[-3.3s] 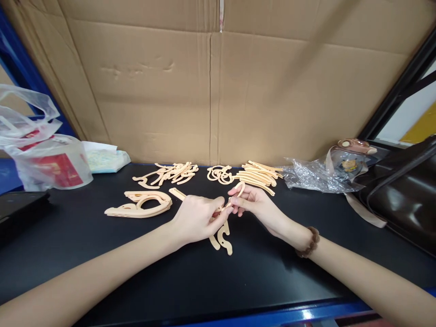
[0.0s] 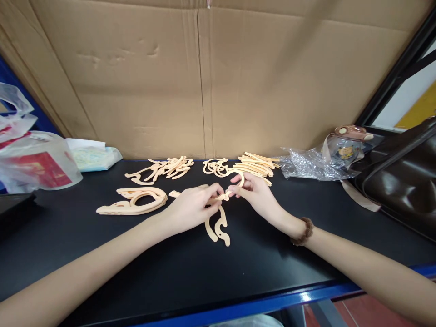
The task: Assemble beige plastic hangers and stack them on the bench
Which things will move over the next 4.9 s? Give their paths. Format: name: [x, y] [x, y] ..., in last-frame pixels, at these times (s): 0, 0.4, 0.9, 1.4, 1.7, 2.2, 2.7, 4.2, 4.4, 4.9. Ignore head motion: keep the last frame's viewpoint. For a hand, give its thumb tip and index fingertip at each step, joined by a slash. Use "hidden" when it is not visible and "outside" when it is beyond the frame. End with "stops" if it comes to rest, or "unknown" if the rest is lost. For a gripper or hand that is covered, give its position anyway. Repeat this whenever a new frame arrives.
beige hanger hook: [239, 181] [225, 170] [217, 166] [223, 171] [225, 173] [229, 175] [228, 177] [240, 151] [245, 147] [271, 158]
beige curved hanger arm: [198, 194] [208, 190] [206, 188] [208, 191] [206, 195] [209, 193] [209, 197] [218, 175] [223, 179] [236, 189]
beige curved hanger arm: hidden [249, 196] [235, 184] [233, 189] [233, 190] [234, 195] [234, 199] [248, 172] [258, 178] [289, 196]
left hand: [221, 202]/[221, 199] [221, 192]/[222, 186] [217, 187]/[217, 182] [220, 192]/[221, 188] [220, 186]/[221, 191] [223, 191]/[223, 195] [224, 197]/[221, 204] [206, 178]/[210, 177] [212, 182]/[216, 182] [218, 194]/[214, 181]
right hand: [229, 188]/[232, 184] [234, 183]/[236, 181] [239, 184]/[240, 193] [233, 191]/[236, 197] [232, 193]/[231, 195] [231, 199]/[226, 196] [231, 204]/[229, 203] [244, 174]/[246, 182] [243, 172]/[244, 158] [235, 191]/[230, 190]

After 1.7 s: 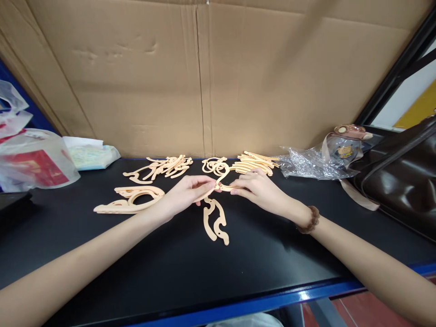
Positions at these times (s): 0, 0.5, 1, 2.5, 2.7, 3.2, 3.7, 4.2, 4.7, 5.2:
beige hanger hook: [223, 172] [228, 174] [227, 176] [239, 150] [244, 146] [271, 157] [269, 158] [268, 159] [264, 159] [263, 164]
beige curved hanger arm: [204, 193] [207, 192] [207, 196] [217, 174] [222, 178] [235, 188] [234, 192] [234, 193] [233, 195] [234, 197]
beige curved hanger arm: [232, 189] [232, 194] [233, 198] [247, 170] [257, 177] [288, 195] [287, 195] [284, 192] [284, 192] [284, 196]
beige notched hanger end piece: [207, 221] [207, 221] [207, 221] [207, 221] [207, 221] [207, 221] [200, 223] [202, 189] [203, 191] [206, 192]
left hand: [219, 185]/[220, 190] [222, 190]/[222, 194] [223, 196]/[219, 203] [205, 177]/[209, 176] [211, 181]/[214, 181] [217, 193]/[213, 180] [215, 205]/[209, 200] [204, 187]/[208, 188] [217, 194]/[207, 197] [216, 193]/[209, 197]
right hand: [231, 192]/[230, 194] [230, 198]/[224, 195] [229, 203]/[228, 202] [243, 173]/[245, 181] [242, 170]/[243, 157] [234, 190]/[229, 189] [234, 193]/[232, 195] [235, 194]/[233, 197] [230, 198]/[234, 200] [231, 200]/[234, 202]

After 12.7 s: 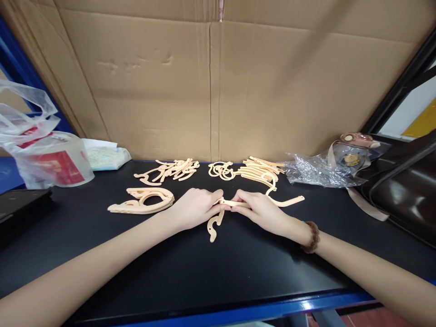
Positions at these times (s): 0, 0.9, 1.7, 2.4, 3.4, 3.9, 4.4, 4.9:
beige hanger hook: [271, 182] [269, 183] [268, 183] [268, 187] [278, 189] [271, 186] [268, 185] hidden
beige curved hanger arm: [240, 204] [240, 206] [241, 208] [239, 210] [240, 197] [236, 206] [234, 212] [230, 205]
beige curved hanger arm: [287, 203] [285, 203] [282, 201] [282, 203] [295, 208] [293, 207] [296, 213] [299, 218]
beige notched hanger end piece: [219, 202] hidden hidden hidden [218, 187] [218, 188] [232, 200] [219, 201]
left hand: [228, 205]/[213, 207] [226, 208]/[213, 210] [226, 210]/[214, 212] [228, 213]/[211, 211] [217, 187]/[206, 195] [217, 187]/[214, 191] [234, 218]/[230, 200] [224, 209]/[228, 206]
right hand: [232, 207]/[235, 209] [232, 210]/[237, 212] [231, 212]/[235, 214] [231, 213]/[234, 217] [235, 199]/[243, 204] [231, 211]/[233, 209] [226, 215]/[239, 189] [233, 215]/[243, 206]

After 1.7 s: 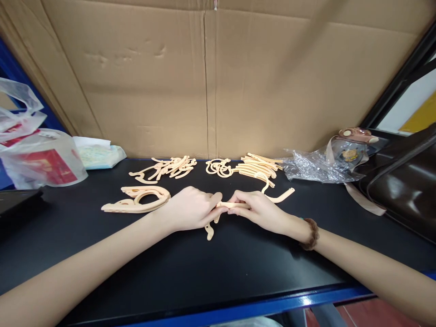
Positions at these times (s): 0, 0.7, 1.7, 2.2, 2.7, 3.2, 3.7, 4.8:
beige hanger hook: [266, 180] [265, 184] [276, 186] [269, 183] [266, 182] hidden hidden [233, 200]
beige curved hanger arm: [238, 205] [237, 208] [238, 194] [234, 203] [231, 210] [228, 203] [230, 202] [231, 216]
beige curved hanger arm: [280, 198] [280, 200] [293, 205] [291, 204] [294, 210] [297, 215] [302, 216] [284, 211]
beige notched hanger end piece: hidden hidden [215, 185] [215, 186] [229, 198] [216, 199] [218, 194] [222, 196]
beige notched hanger end piece: [210, 228] [210, 228] [210, 228] [210, 228] [210, 228] [210, 228] [210, 228] [210, 175]
left hand: [223, 208]/[211, 210] [226, 211]/[208, 209] [213, 184]/[203, 193] [214, 185]/[211, 189] [231, 216]/[227, 198] [222, 207]/[225, 204] [209, 192]/[209, 185] [227, 181]/[216, 187]
right hand: [228, 210]/[233, 212] [228, 211]/[232, 215] [232, 197]/[240, 202] [229, 208]/[230, 207] [223, 213]/[237, 186] [230, 213]/[241, 204] [229, 211]/[246, 210] [230, 199]/[229, 205]

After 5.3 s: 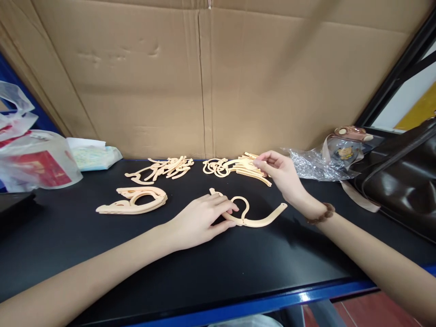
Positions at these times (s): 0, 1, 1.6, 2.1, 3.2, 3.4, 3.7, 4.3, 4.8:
beige hanger hook: [243, 203] hidden hidden [214, 203] [224, 194] [220, 192] [222, 197] [220, 196] [219, 196]
beige curved hanger arm: [230, 217] [188, 214] [183, 211] [191, 205] [192, 193] [190, 194] [187, 198] [186, 198] [182, 201]
beige curved hanger arm: [266, 221] [247, 241] [233, 226] [233, 220] [236, 223] [235, 222] [235, 230] [235, 231] [236, 234]
beige notched hanger end piece: [216, 194] [195, 209] [195, 198] [202, 191] [192, 180] [189, 182] [186, 186] [185, 186] [177, 190]
beige notched hanger end piece: [258, 161] [242, 175] [251, 196] [257, 208] [261, 224] [262, 224] [262, 232] [264, 235] [262, 238]
left hand: [235, 220]/[237, 214] [255, 261]/[237, 240] [233, 234]/[230, 229] [243, 223]/[231, 224] [241, 228]/[235, 229] [242, 229]/[235, 230] [249, 242]/[234, 237] stops
right hand: [253, 162]/[257, 163] [242, 179]/[237, 178] [247, 191]/[249, 196] [250, 209]/[250, 208] [251, 224]/[259, 232] [253, 224]/[262, 237] [255, 233]/[264, 252] [255, 237]/[263, 253] [252, 242]/[259, 256]

